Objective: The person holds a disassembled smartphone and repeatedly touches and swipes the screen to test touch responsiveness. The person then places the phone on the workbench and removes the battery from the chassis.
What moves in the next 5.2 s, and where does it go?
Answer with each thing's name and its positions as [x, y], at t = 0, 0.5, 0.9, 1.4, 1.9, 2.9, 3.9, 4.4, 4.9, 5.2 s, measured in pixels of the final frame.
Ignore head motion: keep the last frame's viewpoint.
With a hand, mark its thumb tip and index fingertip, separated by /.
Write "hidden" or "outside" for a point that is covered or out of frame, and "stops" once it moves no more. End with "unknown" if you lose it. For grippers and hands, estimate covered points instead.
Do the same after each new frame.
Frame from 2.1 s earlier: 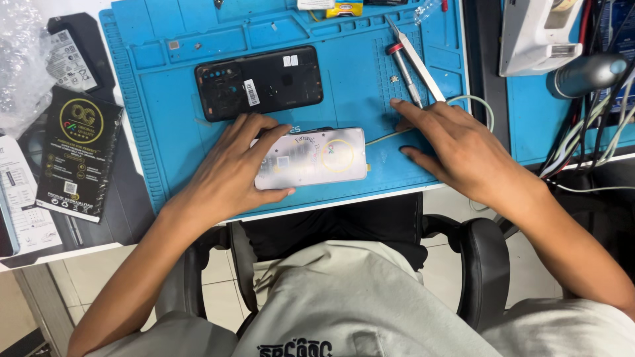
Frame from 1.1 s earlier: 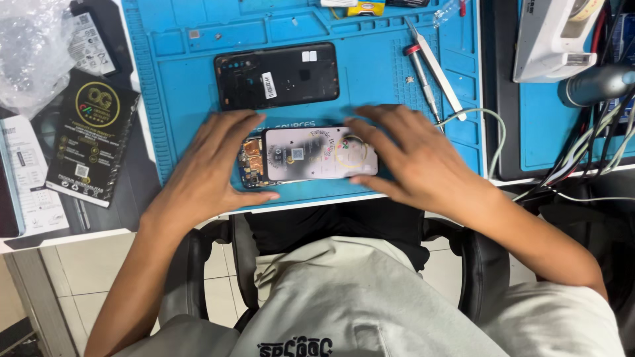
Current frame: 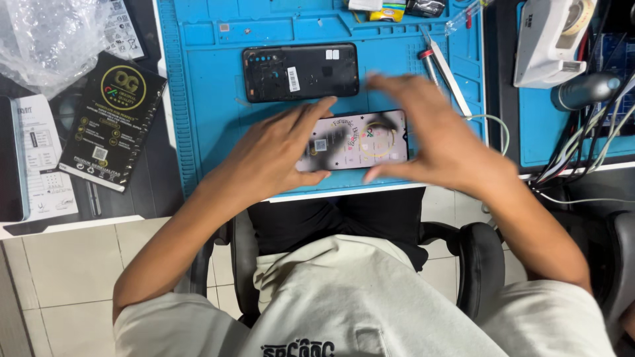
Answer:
phone display panel with orange flex cable: [352, 141] [308, 122] [278, 111] [270, 131] [261, 145] [264, 138] [260, 157] [265, 170] [213, 145] [107, 89]
pale green charging cable: [501, 123] [495, 127] [497, 122] [473, 103] [459, 97] stops
left hand: [329, 174]/[329, 97] [297, 177]/[266, 86] [288, 172]/[246, 91] [283, 192]/[237, 101] [282, 198]/[230, 109] [282, 195]/[228, 105] [286, 205]/[235, 113] [291, 209]/[235, 126] [272, 197]/[217, 116] [145, 135]/[177, 77]
right hand: [380, 163]/[384, 76] [383, 152]/[378, 132] [381, 156]/[376, 136] [347, 131]/[341, 117] [295, 134]/[284, 134] [332, 131]/[290, 133] [306, 159]/[292, 160] [305, 145]/[284, 144] [298, 135]/[289, 135] [314, 91]/[303, 89]

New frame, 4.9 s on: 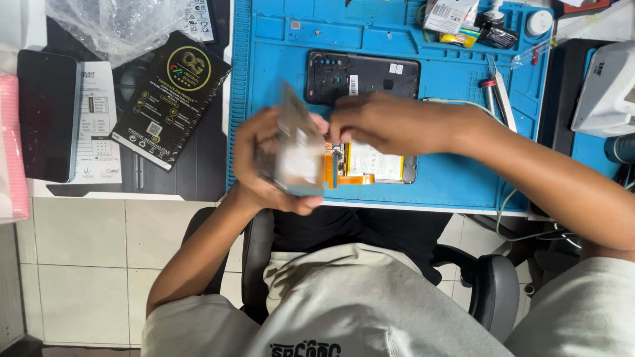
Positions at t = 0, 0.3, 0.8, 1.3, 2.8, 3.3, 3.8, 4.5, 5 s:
phone display panel with orange flex cable: [298, 144] [213, 72] [284, 106] [176, 117] [186, 103] [197, 107] stops
open phone chassis with battery: [362, 161] [362, 161] [362, 161] [362, 161] [359, 154] [363, 159] [395, 128] [369, 129] [384, 126]
left hand: [321, 200]/[285, 112] [218, 121]/[248, 67] [227, 110]/[296, 88] [27, 122]/[175, 93] [200, 149]/[170, 107] [170, 178]/[136, 199] [356, 144]/[327, 60] [394, 179]/[384, 64] [401, 190]/[395, 66]
right hand: [349, 142]/[338, 140] [381, 103]/[366, 99] [309, 154]/[334, 31] [204, 69]/[202, 28] [381, 173]/[375, 111] [387, 191]/[385, 132] [399, 185]/[470, 115] [586, 91]/[631, 49] [589, 96]/[605, 68]

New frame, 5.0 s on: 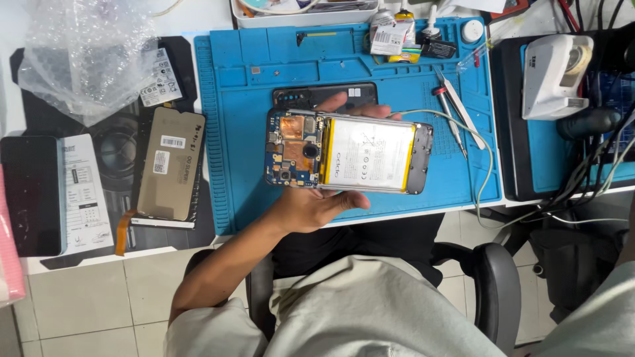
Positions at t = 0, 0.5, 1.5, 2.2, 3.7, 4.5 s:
open phone chassis with battery: [348, 152] [351, 158] [336, 154] [344, 151] [354, 163] [354, 171]
small thin metal blade: hidden hidden [392, 171] [392, 171] [377, 189] [376, 198]
left hand: [372, 208]/[344, 100] [388, 204]/[354, 116] [382, 196]/[340, 115] [380, 179]/[341, 117] [375, 210]/[342, 130] [383, 215]/[340, 145]
right hand: [525, 88]/[531, 64] [419, 181]/[414, 163] [400, 192]/[395, 177] [391, 182]/[389, 177] [386, 192]/[385, 187] [367, 199]/[377, 203]

